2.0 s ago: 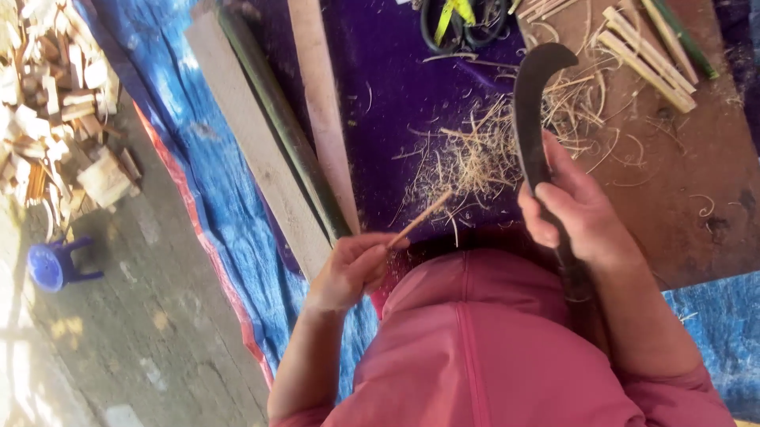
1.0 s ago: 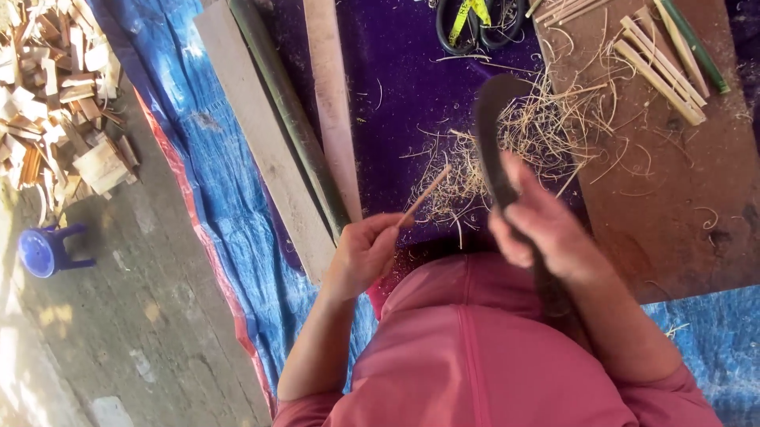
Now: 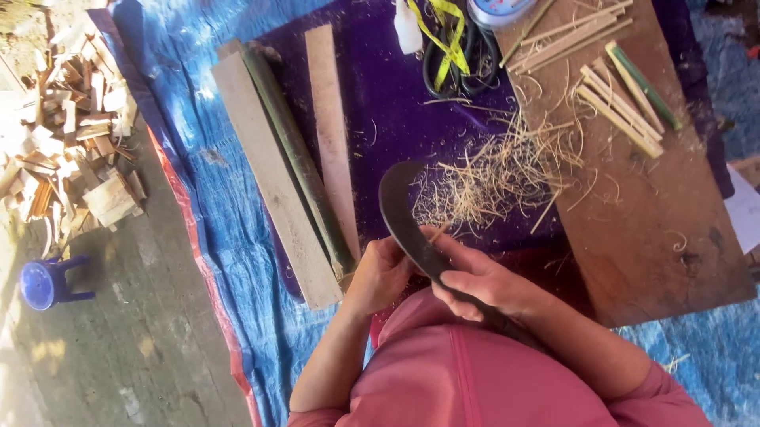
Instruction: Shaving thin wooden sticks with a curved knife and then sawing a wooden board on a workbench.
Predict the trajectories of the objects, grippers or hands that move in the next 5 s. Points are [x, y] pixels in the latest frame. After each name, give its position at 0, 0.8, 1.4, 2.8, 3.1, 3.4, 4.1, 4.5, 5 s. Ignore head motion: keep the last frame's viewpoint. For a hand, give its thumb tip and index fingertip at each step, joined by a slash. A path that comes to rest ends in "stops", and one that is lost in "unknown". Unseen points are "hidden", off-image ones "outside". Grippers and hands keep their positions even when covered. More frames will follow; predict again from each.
curved hooked knife: [430, 261] [496, 229] [444, 246] [510, 212] [450, 238] [444, 249] [500, 220] [455, 234] [483, 215]
thin wooden stick: [429, 241] [465, 201] [457, 212] [416, 239] [429, 239] [419, 235] [418, 245] [427, 243] [427, 247]
left hand: [431, 248]/[439, 255] [450, 203]/[442, 205] [427, 232]/[434, 253] [390, 258]/[394, 286] [411, 253]/[416, 274] [402, 251]/[418, 262] [396, 261]/[412, 267] [408, 257]/[425, 259] [398, 265]/[418, 270]
right hand: [445, 278]/[416, 229] [506, 247]/[481, 194] [451, 265]/[434, 205] [514, 225]/[497, 181] [463, 251]/[446, 215] [454, 264]/[451, 200] [505, 231]/[490, 189] [471, 251]/[451, 214] [491, 230]/[476, 190]

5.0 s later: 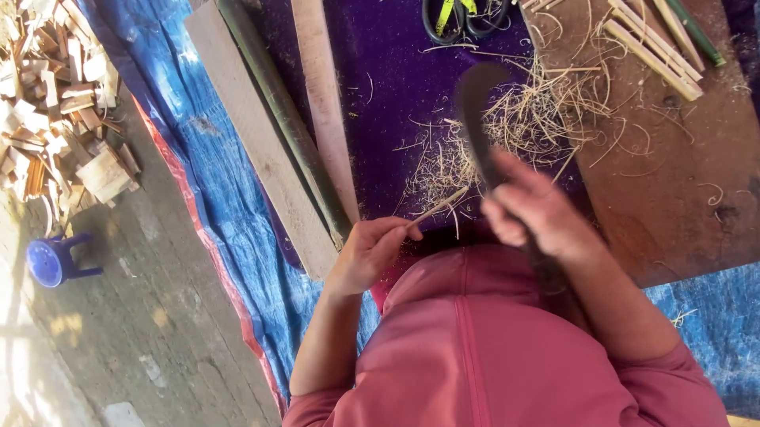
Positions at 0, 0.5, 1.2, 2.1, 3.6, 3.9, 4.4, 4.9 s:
curved hooked knife: [492, 176] [444, 218] [441, 217] [436, 226] [444, 212] [468, 189] [426, 229] [507, 168]
thin wooden stick: [430, 212] [439, 197] [443, 204] [439, 191] [460, 181] [446, 191] [434, 198] [416, 221]
left hand: [399, 233]/[421, 237] [406, 215]/[425, 223] [414, 225]/[427, 232] [418, 213]/[431, 211] [431, 202]/[434, 223] [416, 216]/[420, 229] [418, 202]/[422, 234] [394, 246]/[385, 271]
right hand: [500, 191]/[484, 148] [454, 236]/[467, 155] [461, 237]/[431, 200] [450, 238]/[429, 177] [459, 223]/[435, 175] [486, 204]/[466, 165] [443, 242]/[414, 197] [516, 182]/[497, 141]

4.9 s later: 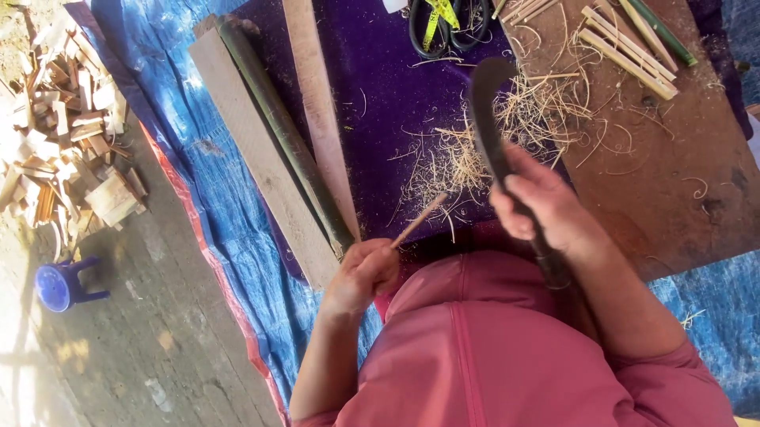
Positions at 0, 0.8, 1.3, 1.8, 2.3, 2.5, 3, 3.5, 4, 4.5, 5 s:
curved hooked knife: [500, 168] [430, 215] [467, 179] [502, 165] [499, 176] [519, 178] [493, 209] [506, 190] [510, 179] [523, 165] [447, 183]
thin wooden stick: [414, 224] [421, 213] [421, 211] [406, 212] [418, 222] [402, 192] [416, 170] [404, 158] [414, 126] [405, 129] [447, 154]
left hand: [393, 249]/[385, 274] [404, 230]/[402, 252] [399, 237]/[394, 255] [386, 237]/[382, 257] [396, 252]/[394, 271] [403, 229]/[423, 234] [465, 174]/[476, 171] [447, 184]/[456, 179] [418, 123]/[404, 138] [406, 140]/[418, 136] [422, 187]/[437, 199]
right hand: [509, 182]/[489, 144] [450, 229]/[427, 190] [479, 190]/[455, 151] [506, 177]/[489, 133] [506, 190]/[489, 149] [527, 191]/[505, 134] [504, 227]/[469, 167] [520, 208]/[493, 149] [521, 198]/[495, 147] [530, 176]/[502, 119] [463, 197]/[435, 150]

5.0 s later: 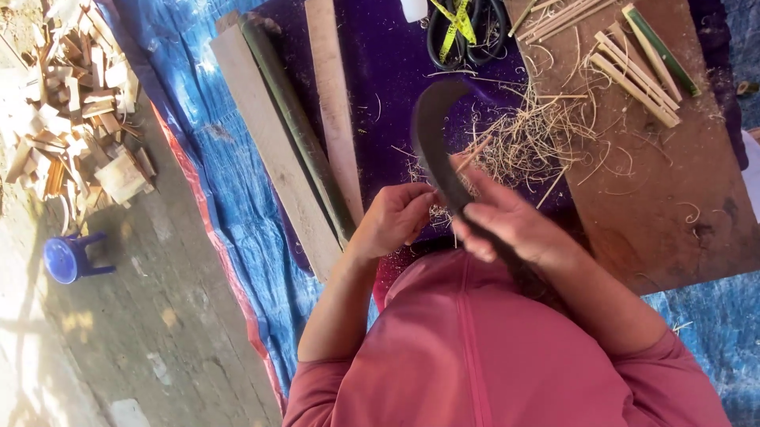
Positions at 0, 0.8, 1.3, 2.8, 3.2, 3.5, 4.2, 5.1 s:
curved hooked knife: [456, 196] [443, 210] [432, 216] [469, 191] [435, 225] [479, 191] [435, 229] [431, 229]
thin wooden stick: [457, 167] [442, 178] [439, 188] [435, 204] [446, 202] [431, 206] [445, 202] [439, 204]
left hand: [432, 197]/[445, 209] [415, 205]/[421, 207] [411, 216]/[419, 224] [410, 226]/[422, 229] [418, 225]/[424, 230] [399, 228]/[412, 228] [422, 225]/[427, 239] [416, 225]/[430, 224]
right hand: [470, 210]/[447, 164] [457, 224]/[440, 170] [449, 234]/[425, 185] [483, 206]/[458, 176] [448, 242]/[426, 201] [487, 210]/[473, 160] [452, 246]/[428, 199] [445, 247]/[424, 199]

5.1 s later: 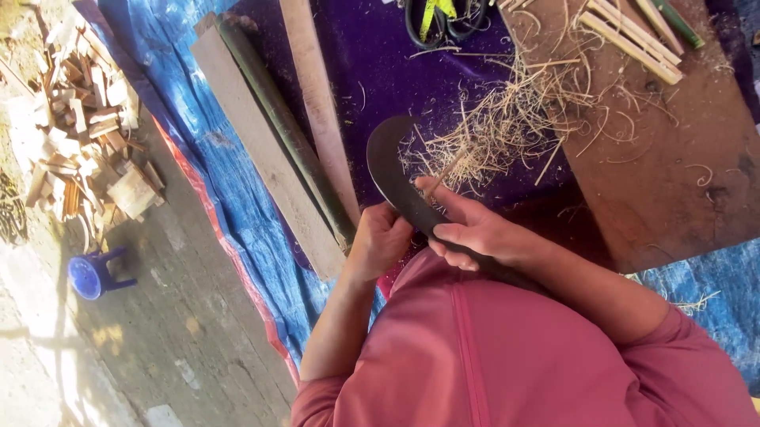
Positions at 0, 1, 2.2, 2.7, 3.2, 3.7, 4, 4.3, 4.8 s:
curved hooked knife: [422, 216] [443, 198] [484, 187] [488, 182] [454, 210] [445, 211] [460, 202] [452, 198] [460, 174]
thin wooden stick: [431, 189] [432, 193] [414, 178] [434, 207] [449, 196] [453, 188] [434, 195] [428, 201] [406, 200]
left hand: [409, 213]/[423, 210] [407, 228]/[425, 210] [412, 175]/[431, 179] [427, 214]/[446, 204] [443, 206]/[451, 217] [423, 213]/[442, 223] [409, 222]/[432, 220] [407, 223]/[424, 214] [382, 231]/[398, 220]
right hand: [437, 233]/[412, 185] [457, 216]/[434, 168] [497, 199]/[465, 150] [498, 204]/[471, 143] [469, 233]/[439, 175] [465, 234]/[431, 193] [476, 223]/[454, 162] [462, 213]/[433, 183] [473, 185]/[456, 131]

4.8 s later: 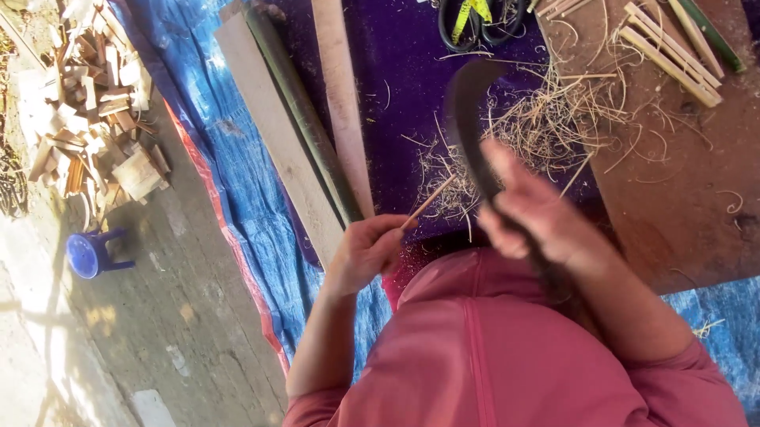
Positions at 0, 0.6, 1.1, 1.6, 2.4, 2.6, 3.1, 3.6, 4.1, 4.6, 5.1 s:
curved hooked knife: [486, 181] [433, 220] [496, 181] [492, 186] [444, 218] [517, 176] [449, 220] [473, 201] [480, 195] [486, 195] [494, 189]
thin wooden stick: [425, 204] [437, 201] [438, 205] [434, 199] [446, 202] [419, 219] [438, 205] [430, 219] [436, 214] [440, 213] [440, 209]
left hand: [398, 234]/[415, 223] [415, 216]/[429, 212] [407, 231]/[424, 240] [409, 226]/[423, 227] [422, 224]/[437, 231] [396, 242]/[410, 250] [416, 223]/[437, 227] [405, 239]/[423, 248] [412, 235]/[425, 247] [417, 238]/[431, 241] [414, 233]/[428, 233]
right hand: [499, 193]/[484, 138] [449, 238]/[428, 186] [502, 196]/[482, 156] [501, 199]/[487, 145] [459, 235]/[432, 194] [521, 192]/[506, 141] [462, 239]/[465, 164] [485, 221]/[470, 167] [493, 212]/[469, 171] [502, 215]/[479, 168] [508, 198]/[485, 159]

